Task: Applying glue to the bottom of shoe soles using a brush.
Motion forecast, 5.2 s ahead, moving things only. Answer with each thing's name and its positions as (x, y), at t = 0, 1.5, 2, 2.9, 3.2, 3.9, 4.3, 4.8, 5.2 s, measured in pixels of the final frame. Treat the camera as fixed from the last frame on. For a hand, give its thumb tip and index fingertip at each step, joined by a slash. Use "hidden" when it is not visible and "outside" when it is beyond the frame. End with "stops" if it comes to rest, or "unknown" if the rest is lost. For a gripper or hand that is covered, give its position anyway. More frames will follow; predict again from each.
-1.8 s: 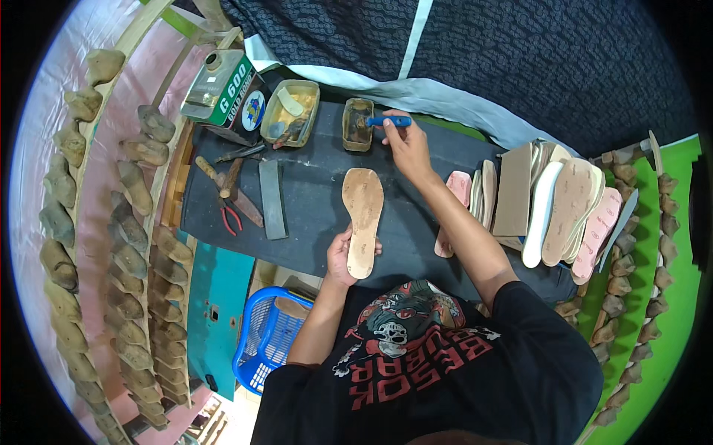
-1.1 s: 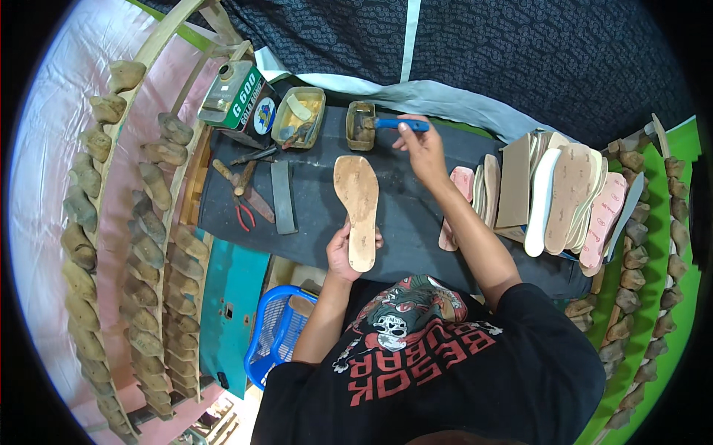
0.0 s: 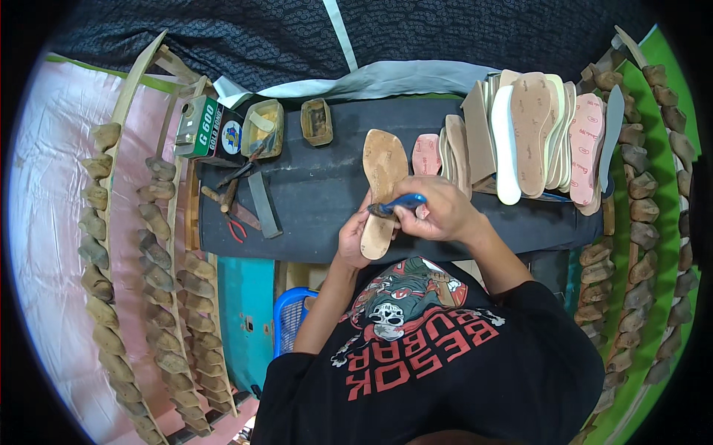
blue-handled glue brush: (399, 204) (416, 178) (410, 194) (426, 169) (423, 172) (394, 178) (352, 124) (330, 122) (332, 118)
tan shoe sole: (382, 191) (384, 179) (387, 177) (385, 178) (385, 178) (371, 185) (341, 201) (313, 201) (313, 196)
left hand: (364, 208)/(378, 187) (368, 191)/(376, 166) (371, 184)/(377, 163) (369, 191)/(375, 167) (369, 189)/(375, 166) (354, 194)/(362, 175) (328, 213)/(336, 194) (301, 217)/(308, 195) (300, 213)/(305, 189)
right hand: (400, 205)/(401, 188) (414, 185)/(418, 172) (410, 195)/(413, 182) (422, 176)/(427, 162) (418, 183)/(422, 169) (397, 182)/(398, 165) (355, 128)/(357, 118) (330, 123)/(334, 117) (335, 118)/(338, 112)

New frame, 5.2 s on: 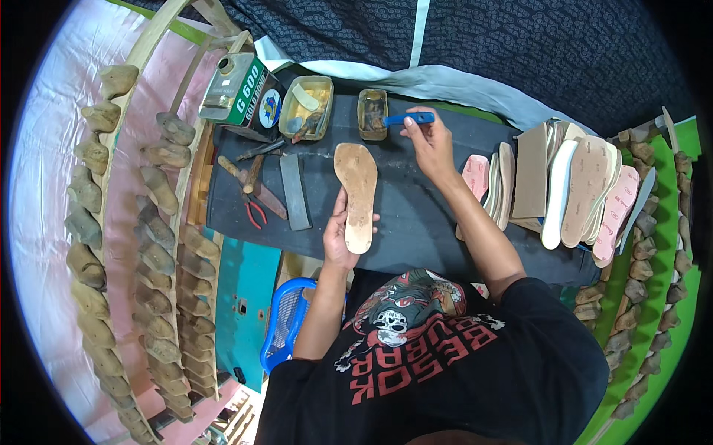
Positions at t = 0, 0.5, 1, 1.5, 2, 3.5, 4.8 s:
blue-handled glue brush: (403, 119) (428, 237) (452, 244) (457, 225) (452, 238) (467, 215) (456, 246)
tan shoe sole: (359, 196) (391, 188) (419, 186) (429, 184) (429, 179) (434, 183) (422, 186)
left hand: (344, 213)/(348, 185) (374, 204)/(378, 173) (400, 202)/(404, 171) (410, 200)/(417, 169) (403, 191)/(422, 165) (375, 190)/(421, 167) (374, 193)/(417, 176)
right hand: (408, 121)/(410, 115) (424, 240)/(426, 228) (448, 249)/(453, 235) (455, 226)/(461, 212) (447, 241)/(453, 230) (459, 220)/(468, 209) (455, 244)/(461, 233)

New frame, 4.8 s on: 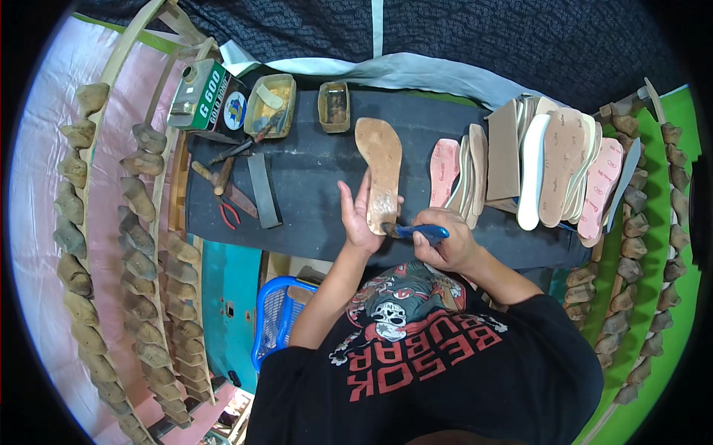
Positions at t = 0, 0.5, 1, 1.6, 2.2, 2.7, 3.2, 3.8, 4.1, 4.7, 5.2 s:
blue-handled glue brush: (416, 231) (418, 220) (402, 183) (348, 128) (336, 123) stops
tan shoe sole: (383, 175) (369, 170) (367, 204) (325, 204) (306, 175) (345, 220) (331, 279) (313, 325) (311, 311) (311, 295) (304, 298)
left hand: (335, 185)/(378, 165) (333, 182)/(368, 163) (333, 214)/(361, 198) (304, 218)/(321, 198) (287, 196)/(302, 171) (340, 251)/(338, 218) (327, 298)/(327, 275) (319, 332)/(313, 320) (314, 321)/(309, 312) (311, 297)/(320, 292) (304, 323)/(308, 313)
right hand: (417, 230)/(421, 217) (414, 225)/(420, 212) (405, 193)/(410, 175) (352, 136)/(347, 122) (361, 142)/(362, 116) (375, 212)/(358, 198) (342, 278)/(326, 258) (333, 325)/(321, 312) (320, 317)/(313, 305) (313, 295)/(310, 288) (326, 299)/(322, 295)

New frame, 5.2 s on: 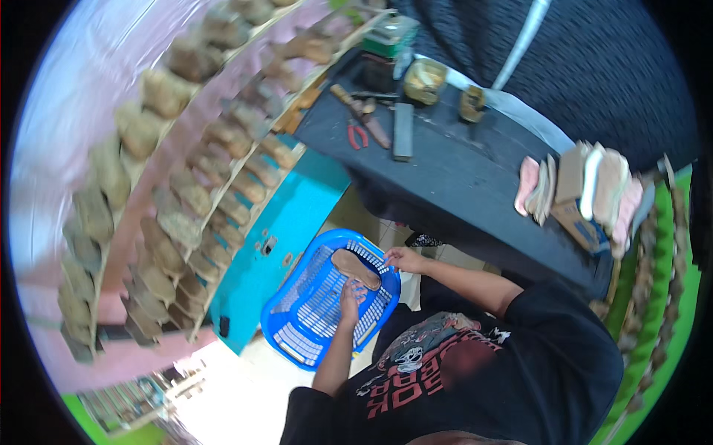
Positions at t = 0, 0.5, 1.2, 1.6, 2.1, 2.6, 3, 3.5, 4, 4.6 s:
pale beige shoe sole: (549, 188) (549, 188) (549, 188) (544, 186) (543, 187) (539, 189) (520, 168) (478, 156) (461, 153) (463, 153)
left hand: (347, 286)/(352, 280) (384, 267)/(383, 257) (525, 202)/(524, 193) (532, 209)/(531, 191) (532, 208)/(530, 196) (527, 206)/(521, 195) (508, 168)/(512, 179) (458, 153)/(482, 170) (442, 150)/(467, 167) (446, 150)/(468, 167)
right hand: (385, 265)/(381, 261) (448, 287)/(446, 286) (526, 219)/(534, 213) (534, 216)/(533, 213) (530, 214)/(526, 209) (532, 210)/(525, 201) (520, 195)/(518, 191) (490, 149)/(501, 134) (478, 110)/(479, 104) (486, 119)/(487, 115)

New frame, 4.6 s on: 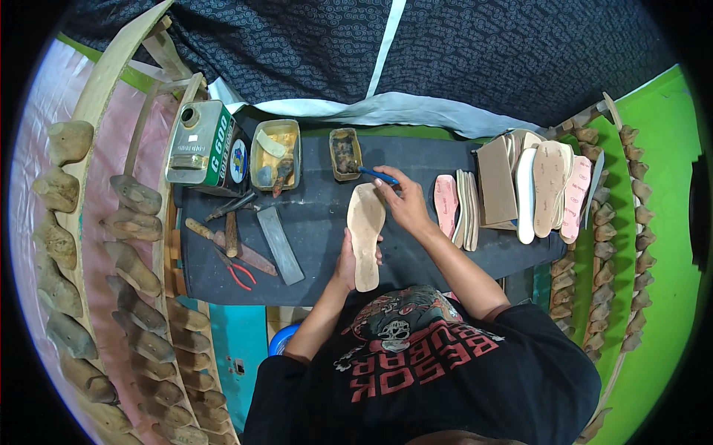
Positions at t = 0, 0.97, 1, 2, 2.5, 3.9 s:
blue-handled glue brush: (375, 174) (386, 176) (384, 176) (444, 188) (441, 210) (482, 207)
pale beige shoe sole: (365, 235) (365, 231) (365, 231) (383, 244) (388, 244) (413, 246)
left hand: (344, 229)/(378, 234) (342, 223)/(376, 227) (342, 222)/(377, 227) (361, 233)/(396, 243) (367, 232)/(401, 243) (393, 241)/(428, 248)
right hand: (379, 184)/(378, 171) (387, 185)/(386, 172) (387, 185)/(386, 172) (447, 189)/(447, 184) (442, 210)/(444, 205) (478, 211)/(481, 204)

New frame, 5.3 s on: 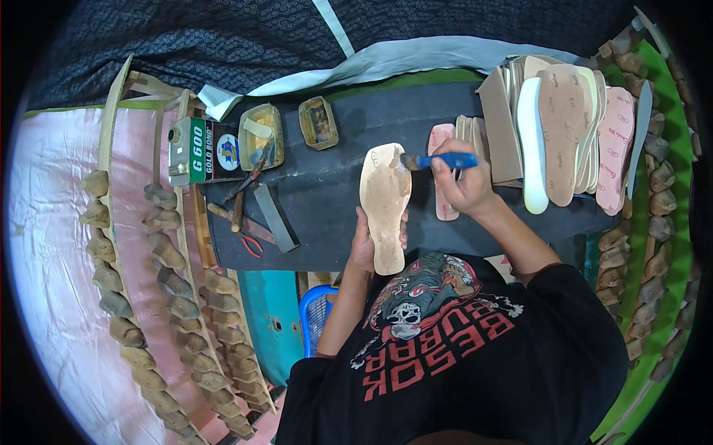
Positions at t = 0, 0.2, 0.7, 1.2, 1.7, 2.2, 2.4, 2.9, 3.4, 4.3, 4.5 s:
blue-handled glue brush: (438, 161) (425, 208) (434, 204) (429, 198) (435, 174) (445, 137) (416, 116) (327, 122) (327, 111) (366, 157) (361, 185)
pale beige shoe sole: (385, 208) (384, 208) (384, 209) (382, 210) (377, 209) (384, 209) (378, 210) (353, 219) (338, 217) (369, 215) (369, 214)
left hand: (353, 206)/(402, 204) (354, 208)/(400, 205) (354, 208)/(398, 203) (350, 209)/(397, 209) (347, 209)/(393, 208) (350, 209)/(398, 213) (347, 210)/(391, 208) (326, 222)/(368, 217) (313, 219)/(352, 213) (343, 214)/(381, 216) (342, 212)/(381, 214)
right hand: (438, 165)/(442, 154) (420, 207)/(424, 196) (430, 200)/(435, 190) (425, 198)/(427, 188) (429, 177)/(435, 168) (435, 141)/(442, 129) (414, 130)/(418, 113) (329, 129)/(327, 117) (331, 117)/(331, 109) (358, 170)/(363, 153) (356, 190)/(358, 173)

